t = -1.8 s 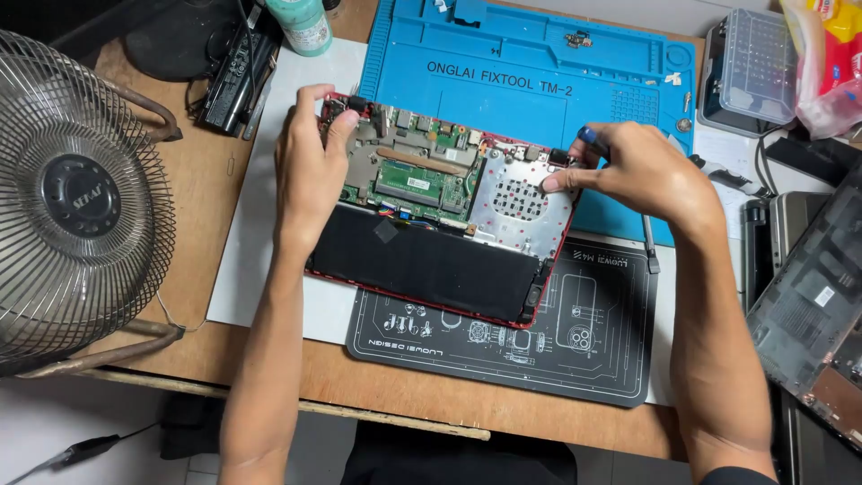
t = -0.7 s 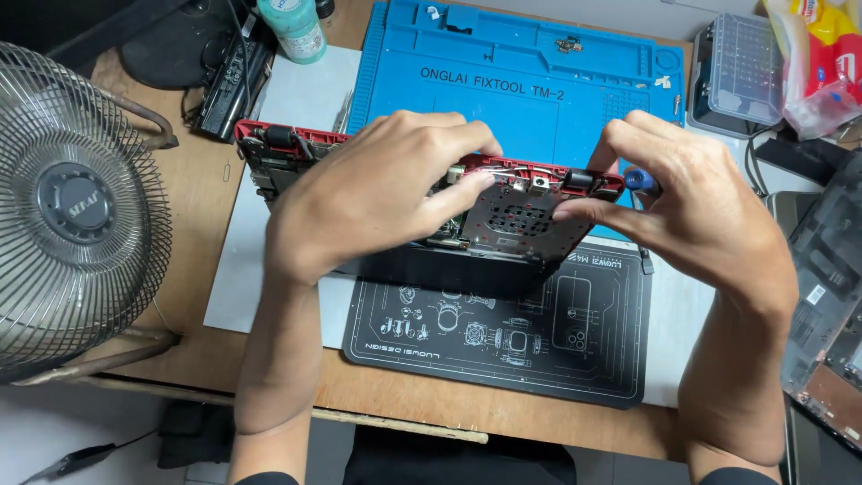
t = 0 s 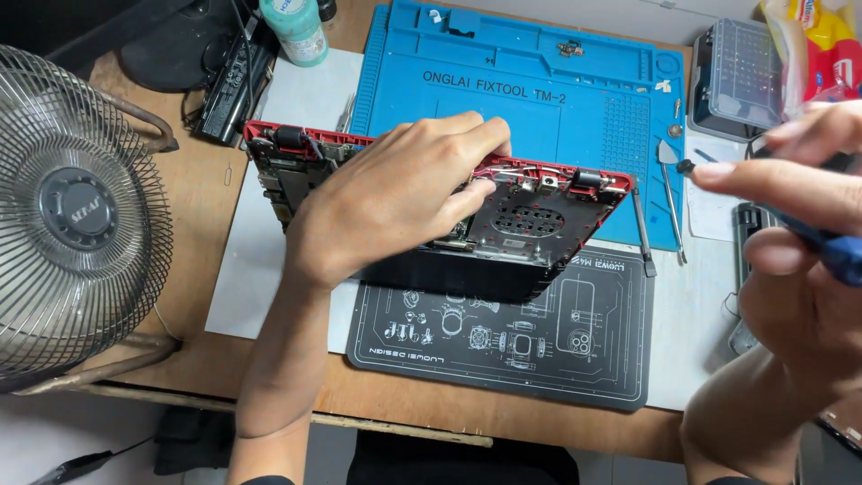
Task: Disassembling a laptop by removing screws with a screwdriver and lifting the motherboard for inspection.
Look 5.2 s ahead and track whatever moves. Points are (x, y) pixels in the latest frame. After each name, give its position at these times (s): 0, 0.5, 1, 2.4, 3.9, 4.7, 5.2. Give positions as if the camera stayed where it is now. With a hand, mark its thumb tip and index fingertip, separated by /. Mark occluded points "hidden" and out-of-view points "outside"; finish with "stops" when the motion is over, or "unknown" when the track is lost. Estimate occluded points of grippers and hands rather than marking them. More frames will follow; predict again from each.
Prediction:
black screwdriver with blue cap: (815, 236) (713, 234) (690, 240) (543, 308) hidden (570, 176) (583, 176)
left hand: (491, 185)/(489, 168) (491, 181)/(487, 170) (494, 179)/(485, 172) (489, 171)/(488, 170) (498, 153)/(477, 173) (508, 147)/(495, 162) (475, 161)/(473, 159)
right hand: (775, 247)/(721, 170) (819, 301)/(803, 258) (743, 301)/(736, 268) (566, 375)/(539, 375) (821, 231)/(768, 222) (574, 180)/(554, 154) (565, 189)/(546, 159)

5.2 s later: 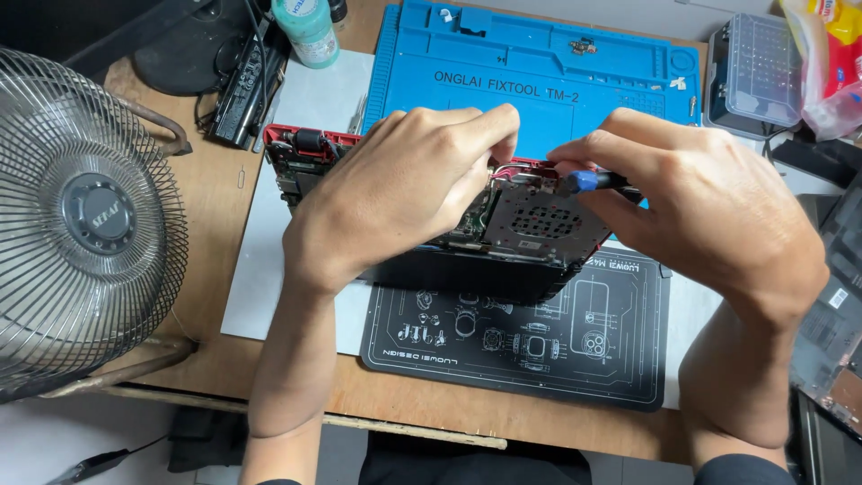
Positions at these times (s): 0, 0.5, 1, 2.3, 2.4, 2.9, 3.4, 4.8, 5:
open red laptop: (458, 224) (457, 221) (452, 220) (458, 202) (462, 203) (471, 218) (466, 216) (472, 216) (477, 226)
black screwdriver with blue cap: (602, 181) (604, 185) (569, 178) (569, 122) (571, 118) (556, 135) (555, 133) (573, 137) (573, 141)
left hand: (493, 166)/(492, 165) (480, 163)/(489, 168) (480, 164)/(499, 154) (474, 146)/(465, 121) (477, 144)/(472, 120) (491, 149)/(492, 135) (428, 328)/(445, 313) (445, 340)/(461, 312) (436, 331)/(428, 300)
right hand: (583, 193)/(563, 163) (586, 186)/(562, 155) (530, 170)/(575, 166) (535, 124)/(578, 135) (542, 123)/(587, 141) (527, 165)/(548, 139) (532, 185)/(539, 143) (540, 186)/(602, 156) (538, 187)/(601, 165)

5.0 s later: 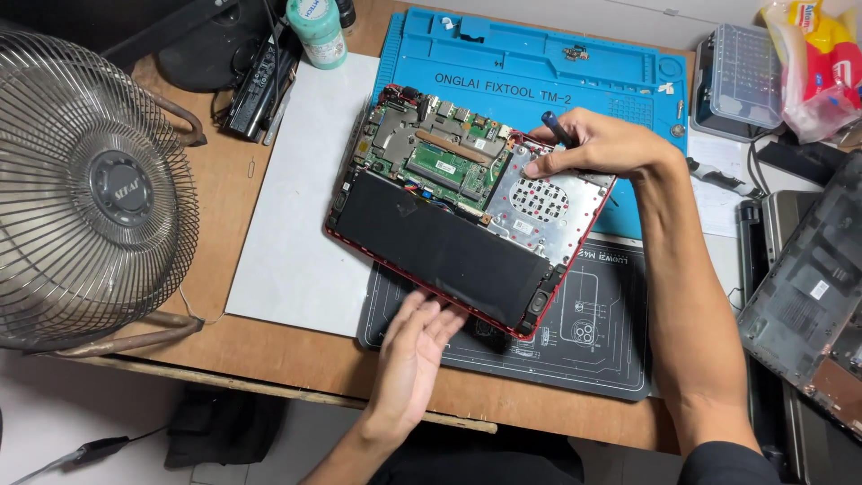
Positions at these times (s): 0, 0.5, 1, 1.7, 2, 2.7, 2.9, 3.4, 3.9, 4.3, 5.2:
open red laptop: (467, 209) (471, 163) (486, 156) (482, 168) stops
black screwdriver with blue cap: (558, 129) (561, 136) (570, 187) (563, 195) (567, 196) (591, 215) (573, 223) (567, 228) (565, 223) (565, 227) (638, 216)
left hand: (426, 305)/(421, 281) (390, 179)/(387, 175) (417, 143)/(414, 135) (422, 149)/(414, 135) (434, 155)/(417, 128) (536, 192)/(535, 192) (534, 191)/(534, 193) (530, 191)/(529, 198) (536, 184)/(539, 183) (520, 189)/(527, 193) (478, 197)/(486, 191)
right hand: (526, 173)/(584, 152) (531, 174)/(550, 166) (536, 202)/(568, 217) (530, 209)/(566, 228) (531, 211)/(566, 228) (587, 198)/(585, 191) (576, 211)/(565, 201) (570, 224)/(553, 201) (566, 226)/(553, 198) (567, 226)/(551, 199) (611, 201)/(587, 185)

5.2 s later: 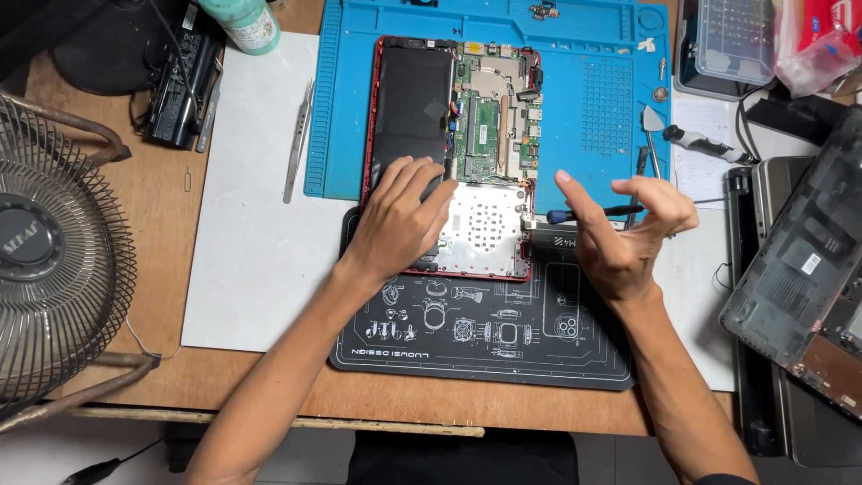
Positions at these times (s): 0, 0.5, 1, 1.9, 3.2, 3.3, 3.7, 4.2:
black screwdriver with blue cap: (620, 210) (617, 213) (576, 208) (566, 184) (520, 226) (527, 217) (527, 204) (526, 203)
left hand: (444, 197)/(452, 189) (384, 153)/(389, 139) (387, 158)/(389, 136) (383, 156)/(387, 133) (428, 184)/(434, 176) (426, 185)/(431, 178) (420, 186)/(430, 179) (415, 183)/(430, 177)
right hand: (589, 194)/(562, 179) (580, 196)/(570, 177) (553, 210)/(541, 175) (557, 212)/(538, 223) (536, 242)/(555, 239) (539, 227)/(555, 223) (538, 213)/(540, 199) (543, 213)/(543, 200)

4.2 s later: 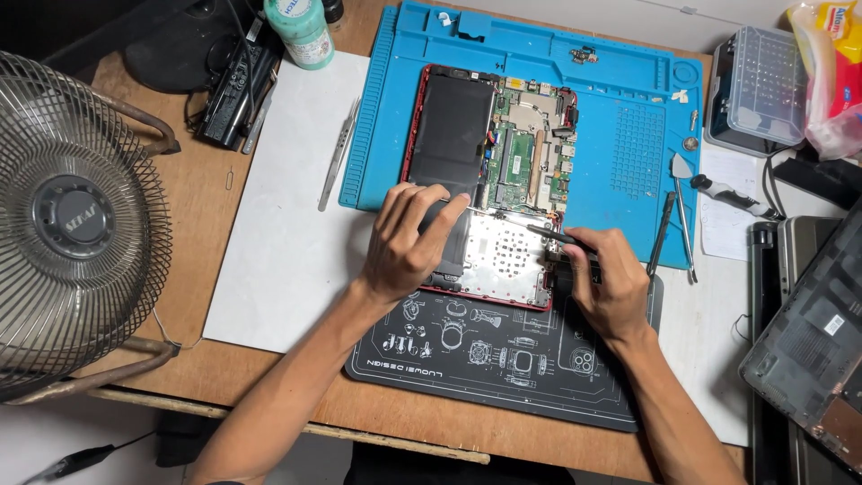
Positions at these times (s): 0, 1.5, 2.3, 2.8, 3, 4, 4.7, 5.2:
open red laptop: (483, 186) (483, 186) (483, 186) (483, 186) (483, 186) (488, 185) (480, 185) (478, 209)
black screwdriver with blue cap: (552, 234) (551, 242) (568, 226) (538, 244) (541, 240) (571, 223) (571, 194) (538, 220)
left hand: (450, 205)/(465, 200) (479, 237)/(493, 238) (443, 194)/(446, 191) (492, 245)/(496, 235) (490, 245)/(496, 236) (450, 193)/(432, 154) (415, 168)/(384, 145) (417, 163)/(407, 154)
right hand: (568, 245)/(569, 234) (563, 248)/(564, 237) (592, 232)/(594, 225) (552, 250)/(555, 242) (556, 247)/(558, 239) (586, 231)/(585, 228) (601, 208)/(568, 234) (568, 231)/(544, 257)

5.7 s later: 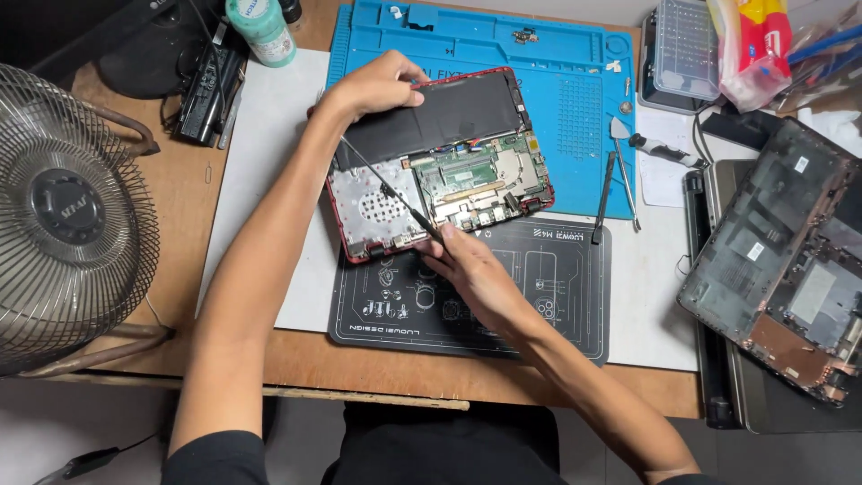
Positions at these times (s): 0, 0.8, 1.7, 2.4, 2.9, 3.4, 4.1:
open red laptop: (438, 164) (424, 144) (420, 148) (414, 137) stops
black screwdriver with blue cap: (422, 221) (412, 165) (514, 82) (553, 67) (543, 72) (544, 80) (538, 71)
left hand: (420, 97)/(428, 86) (436, 93)/(459, 73) (437, 79)/outside (491, 100)/(504, 98) (484, 108)/(499, 106) (485, 112)/(494, 121) (490, 100)/(485, 105)
right hand: (448, 226)/(440, 254) (426, 182)/(414, 209) (519, 83)/(529, 87) (568, 58)/(588, 44) (556, 63)/(574, 41) (554, 70)/(576, 42) (543, 69)/(569, 50)

